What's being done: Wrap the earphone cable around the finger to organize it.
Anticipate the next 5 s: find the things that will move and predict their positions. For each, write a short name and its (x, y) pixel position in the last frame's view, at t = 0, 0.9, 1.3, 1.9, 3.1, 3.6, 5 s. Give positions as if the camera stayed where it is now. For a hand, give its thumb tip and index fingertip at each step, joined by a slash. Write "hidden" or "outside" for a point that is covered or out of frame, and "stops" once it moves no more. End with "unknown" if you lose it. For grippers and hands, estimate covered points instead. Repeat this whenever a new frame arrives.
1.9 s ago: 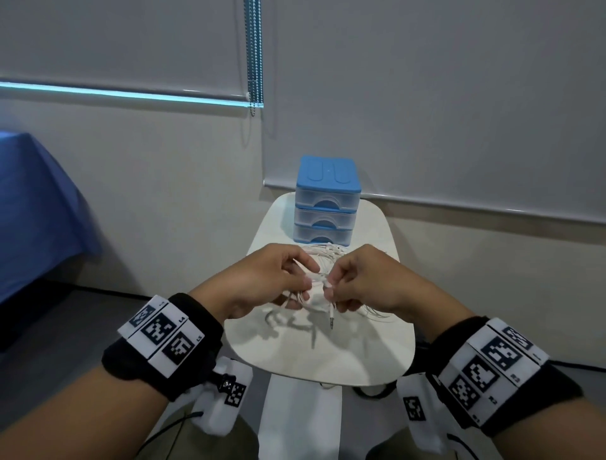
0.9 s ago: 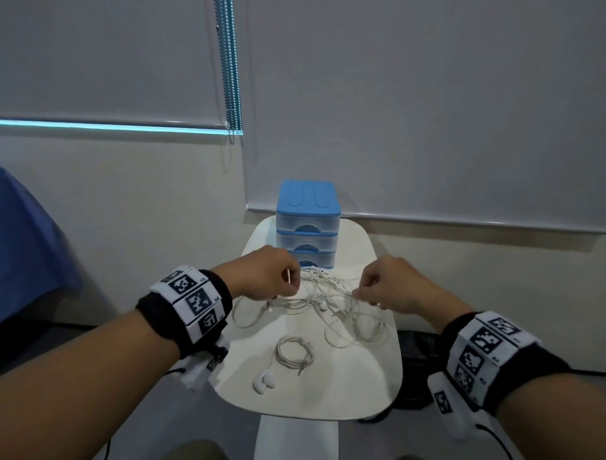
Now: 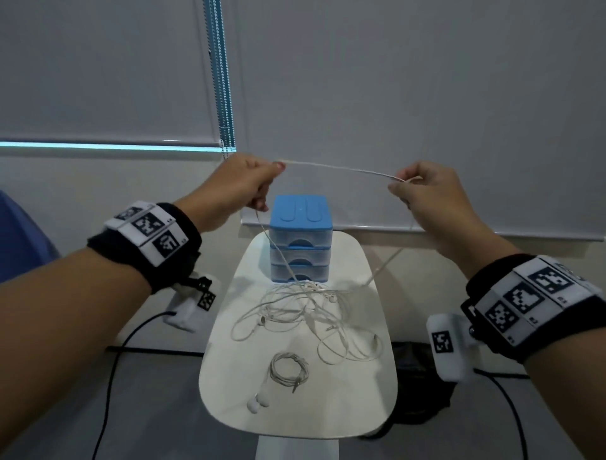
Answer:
white coiled earphones: (288, 370) (288, 370) (288, 370) (288, 370) (301, 373) (297, 363) hidden
off-white flat-cable earphones: (339, 168) (338, 161) (345, 134) (333, 141) (298, 232) (290, 235) (347, 234)
left hand: (282, 164)/(264, 188) (275, 132)/(310, 143) (294, 204)/(326, 177) (279, 94)/(292, 89) (267, 157)/(293, 139) (262, 166)/(285, 151) (338, 279)/(339, 290)
right hand: (392, 185)/(395, 184) (385, 112)/(371, 124) (372, 129)/(364, 120) (409, 214)/(393, 214) (345, 380)/(335, 367) (340, 329)/(342, 331) unknown

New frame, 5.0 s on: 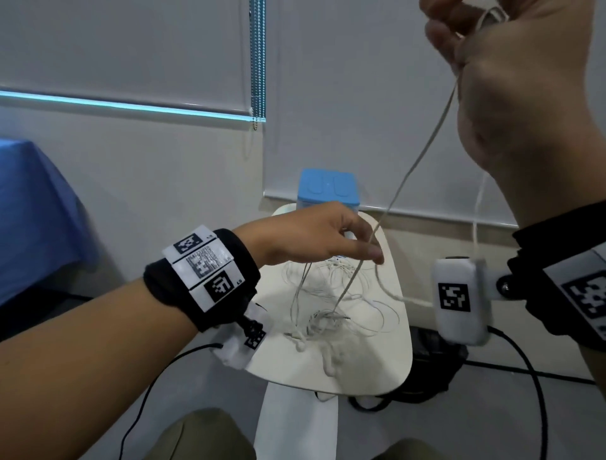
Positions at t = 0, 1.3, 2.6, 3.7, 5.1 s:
off-white flat-cable earphones: (393, 204) (329, 246) (321, 225) (325, 224) (331, 215)
left hand: (375, 248)/(374, 260) (346, 199)/(346, 217) (299, 166)/(317, 161) (285, 287)/(278, 286) (290, 218)/(282, 244)

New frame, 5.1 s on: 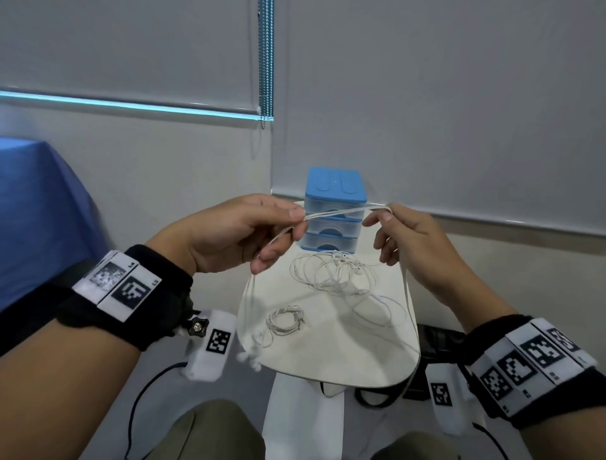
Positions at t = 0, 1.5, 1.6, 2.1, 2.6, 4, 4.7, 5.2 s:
off-white flat-cable earphones: (341, 211) (365, 232) (366, 231) (340, 225) (362, 228) (339, 213) stops
left hand: (301, 212)/(294, 237) (331, 255)/(354, 264) (335, 252)/(364, 261) (340, 223)/(374, 232) (363, 229)/(394, 234) (336, 209)/(359, 217) (336, 209)/(359, 215) (342, 187)/(353, 165)
right hand: (384, 214)/(366, 228) (382, 191)/(378, 207) (384, 192)/(386, 211) (357, 238)/(343, 232) (370, 229)/(357, 226) (356, 211)/(369, 232) (366, 219)/(374, 236) (353, 249)/(362, 274)

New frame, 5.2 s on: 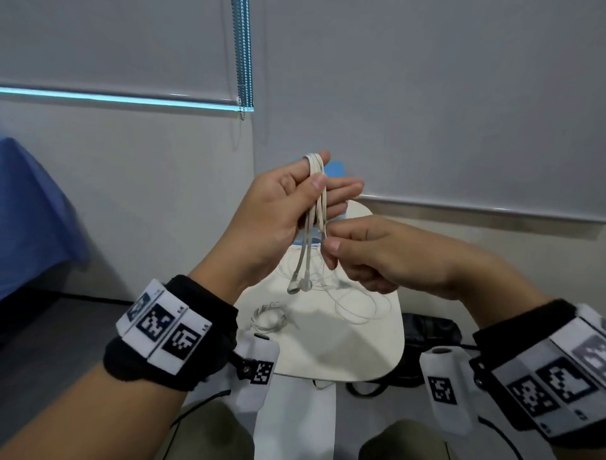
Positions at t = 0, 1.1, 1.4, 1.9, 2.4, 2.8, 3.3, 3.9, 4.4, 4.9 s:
off-white flat-cable earphones: (316, 204) (319, 224) (324, 226) (324, 218) (324, 227) (341, 210) (334, 199) (340, 197) (339, 198) (347, 203)
left hand: (316, 177)/(328, 154) (318, 198)/(318, 195) (323, 198)/(327, 195) (327, 189)/(333, 183) (330, 197)/(333, 209) (336, 175)/(342, 187) (334, 168)/(336, 182) (344, 174)/(358, 176) (341, 172)/(343, 182) (349, 164)/(346, 181)
right hand: (330, 242)/(340, 268) (329, 192)/(340, 221) (341, 201)/(339, 227) (338, 211)/(346, 219) (351, 216)/(348, 216) (344, 187)/(341, 190) (349, 187)/(336, 182) (344, 206)/(344, 170) (375, 188)/(360, 183) (350, 188)/(350, 189)

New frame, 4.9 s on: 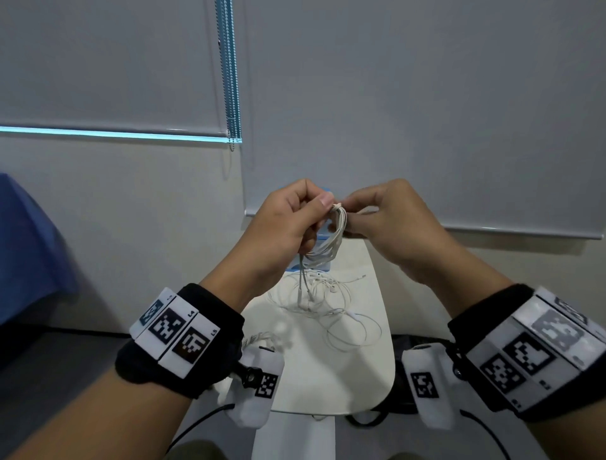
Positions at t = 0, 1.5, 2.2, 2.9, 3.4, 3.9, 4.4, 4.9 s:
off-white flat-cable earphones: (328, 234) (321, 224) (317, 229) (317, 225) (327, 226) (306, 221) (314, 242) (316, 253)
left hand: (327, 198)/(325, 214) (326, 189)/(331, 199) (319, 188)/(328, 200) (319, 192)/(325, 206) (345, 196)/(342, 207) (321, 185)/(315, 196) (307, 225)/(320, 223) (314, 227)/(320, 228)
right hand: (330, 219)/(330, 220) (331, 197)/(344, 182) (321, 208)/(331, 211) (345, 202)/(342, 206) (351, 190)/(358, 182) (322, 209)/(314, 215) (320, 234)/(318, 240) (320, 266)/(319, 260)

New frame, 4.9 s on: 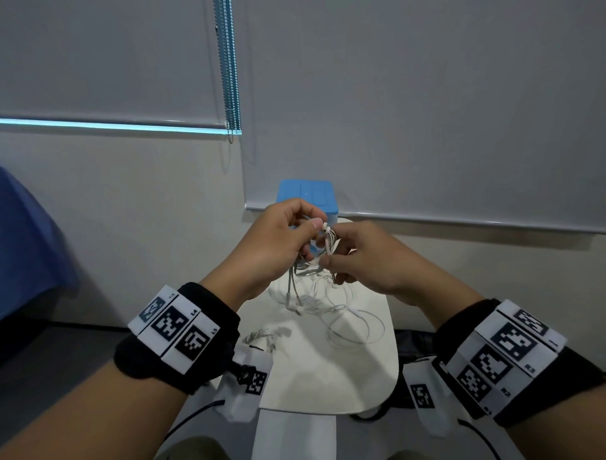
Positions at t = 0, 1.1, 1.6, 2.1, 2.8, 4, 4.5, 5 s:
off-white flat-cable earphones: (317, 248) (313, 336) (309, 345) stops
white thin-cable earphones: (333, 308) (333, 308) (333, 308) (340, 281) (380, 165) (352, 169) (337, 224) (262, 220)
left hand: (315, 222)/(322, 223) (311, 318)/(312, 308) (309, 334)/(316, 322) (310, 288)/(310, 280) (310, 191)/(307, 207) (265, 117)/(266, 137) (306, 155)/(334, 168) (284, 183)/(306, 176)
right hand: (321, 262)/(320, 256) (337, 337)/(345, 327) (357, 307)/(369, 309) (352, 301)/(370, 306) (417, 176)/(430, 158) (482, 194)/(477, 187) (327, 262)/(319, 266) (287, 257)/(305, 287)

